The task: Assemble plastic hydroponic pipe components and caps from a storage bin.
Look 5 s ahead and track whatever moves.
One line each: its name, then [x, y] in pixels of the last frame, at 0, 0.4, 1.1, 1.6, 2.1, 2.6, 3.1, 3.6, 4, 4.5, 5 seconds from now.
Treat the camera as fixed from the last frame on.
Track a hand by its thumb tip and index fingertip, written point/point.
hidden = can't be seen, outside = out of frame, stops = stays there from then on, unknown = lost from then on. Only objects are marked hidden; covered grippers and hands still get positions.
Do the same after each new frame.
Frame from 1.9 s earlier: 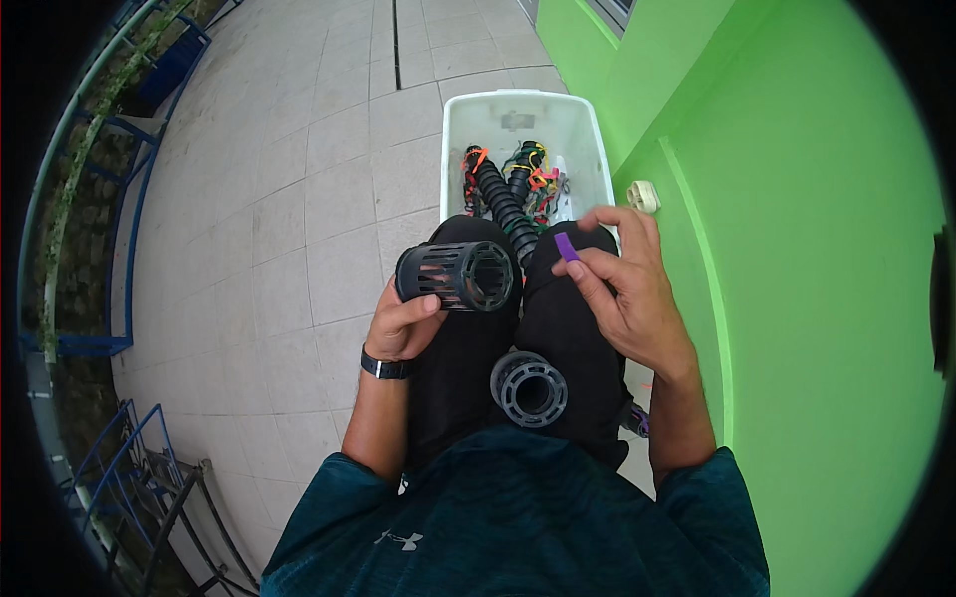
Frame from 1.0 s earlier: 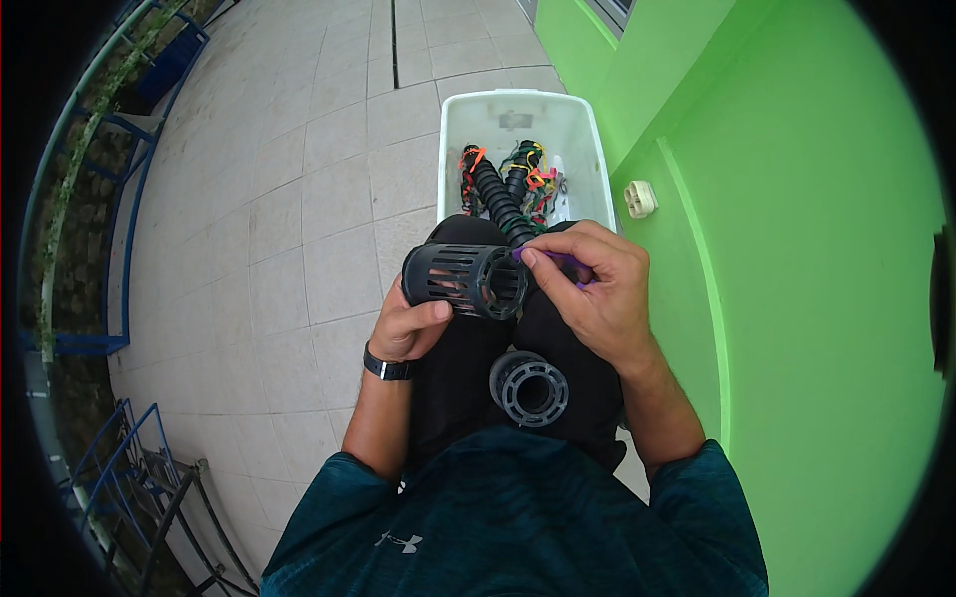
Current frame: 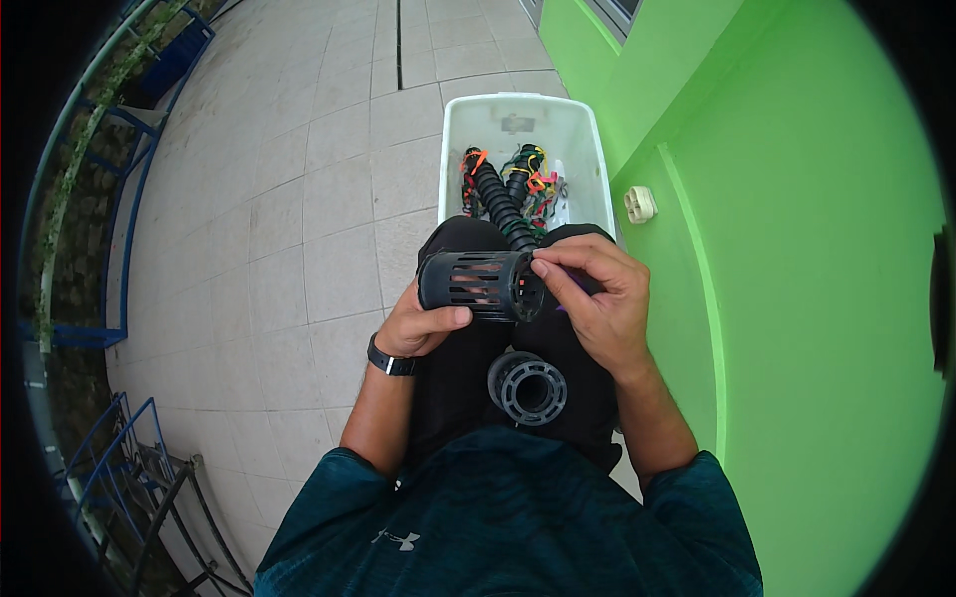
black slotted plastic cap: [480, 287] [485, 300] [485, 290] [494, 279] [492, 272] [502, 277] [501, 277] [496, 272] [499, 269] stops
purple ribbon: [568, 290] [554, 285] [575, 303] [571, 290] [566, 277] [583, 285] [592, 278] [564, 302] [582, 293] [581, 295] [570, 292]
left hand: [464, 318]/[486, 261] [464, 338]/[494, 277] [466, 311]/[489, 267] [473, 280]/[490, 251] [473, 275]/[486, 245] [484, 281]/[492, 251] [487, 276]/[495, 257] [481, 276]/[491, 248] [490, 279]/[495, 247] [491, 280]/[496, 247] [488, 268]/[489, 244]
right hand: [543, 268]/[545, 254] [530, 298]/[542, 256] [540, 314]/[541, 302] [552, 297]/[547, 288] [585, 273]/[578, 261] [605, 295]/[593, 270] [606, 230]/[607, 213] [560, 278]/[560, 256] [559, 277]/[561, 257] [559, 281]/[564, 254] [547, 294]/[552, 256]

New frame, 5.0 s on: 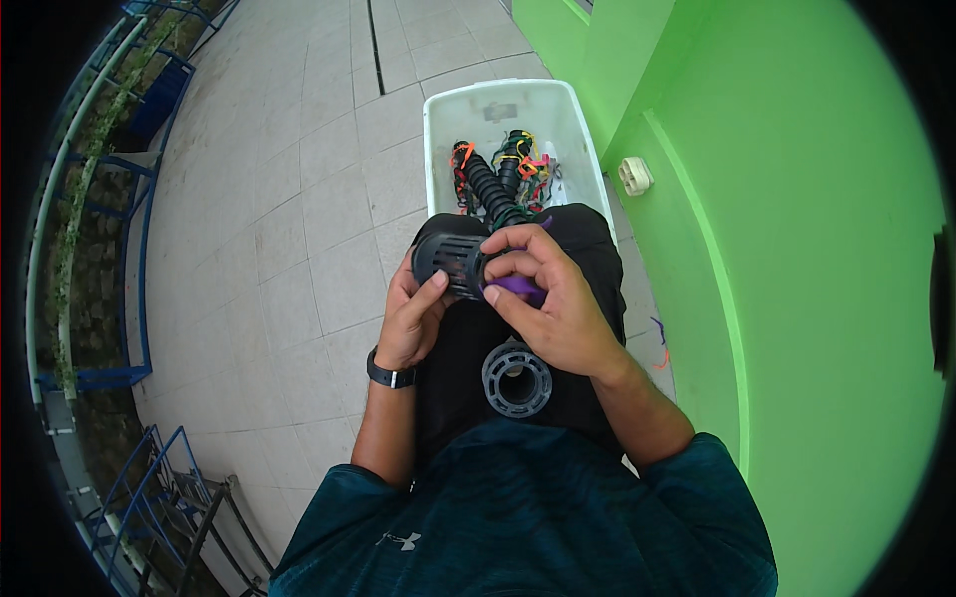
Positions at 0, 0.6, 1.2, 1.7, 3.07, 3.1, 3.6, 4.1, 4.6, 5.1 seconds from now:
black slotted plastic cap: [454, 264] [491, 235] [464, 239] [468, 231] [699, 393] [698, 391] [696, 381] [672, 378] hidden hidden
purple ribbon: [518, 285] [516, 276] [469, 259] [426, 245] [696, 390] [695, 390] [698, 382] [671, 379] hidden hidden
black slotted plastic cap: [517, 379] [517, 379] [517, 379] [517, 379] [517, 331] [513, 330] [495, 312] [491, 283] [412, 145] [609, 250]
black ribbed plastic pipe: hidden hidden hidden hidden [615, 380] [609, 381] [594, 352] [599, 328] [534, 220] [515, 261]
left hand: [441, 270]/[445, 245] [483, 277]/[470, 278] [442, 268]/[434, 269] [339, 276]/[335, 282] [574, 385]/[557, 327] [569, 384]/[554, 328] [554, 358]/[532, 298] [558, 333]/[528, 270] [479, 204]/[468, 165] [586, 289]/[571, 233]
right hand: [495, 289]/[493, 251] [497, 278]/[495, 244] [464, 276]/[449, 219] [467, 256]/[493, 172] [696, 401]/[718, 389] [696, 403]/[716, 390] [700, 394]/[714, 381] [675, 386]/[688, 372] [688, 266]/[693, 256] [613, 234]/[638, 203]

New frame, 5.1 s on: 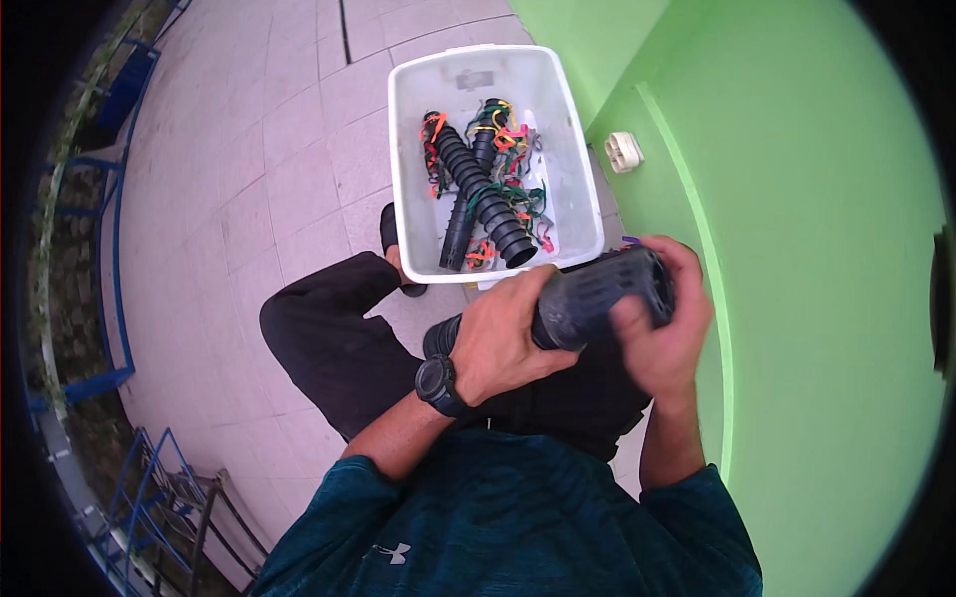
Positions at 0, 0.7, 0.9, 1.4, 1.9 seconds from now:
black slotted plastic cap: [603, 298] [559, 291] [560, 283] [454, 209] [308, 166]
black ribbed plastic pipe: [481, 330] [457, 323] [454, 318] [425, 323] [349, 299]
left hand: [571, 345]/[556, 274] [469, 352]/[471, 300] [457, 339]/[462, 303] [428, 323]/[422, 297] [320, 167]/[333, 166]
right hand: [613, 300]/[648, 246] [572, 298]/[618, 244] [575, 278]/[608, 246] [465, 217]/[494, 178] [404, 175]/[410, 160]

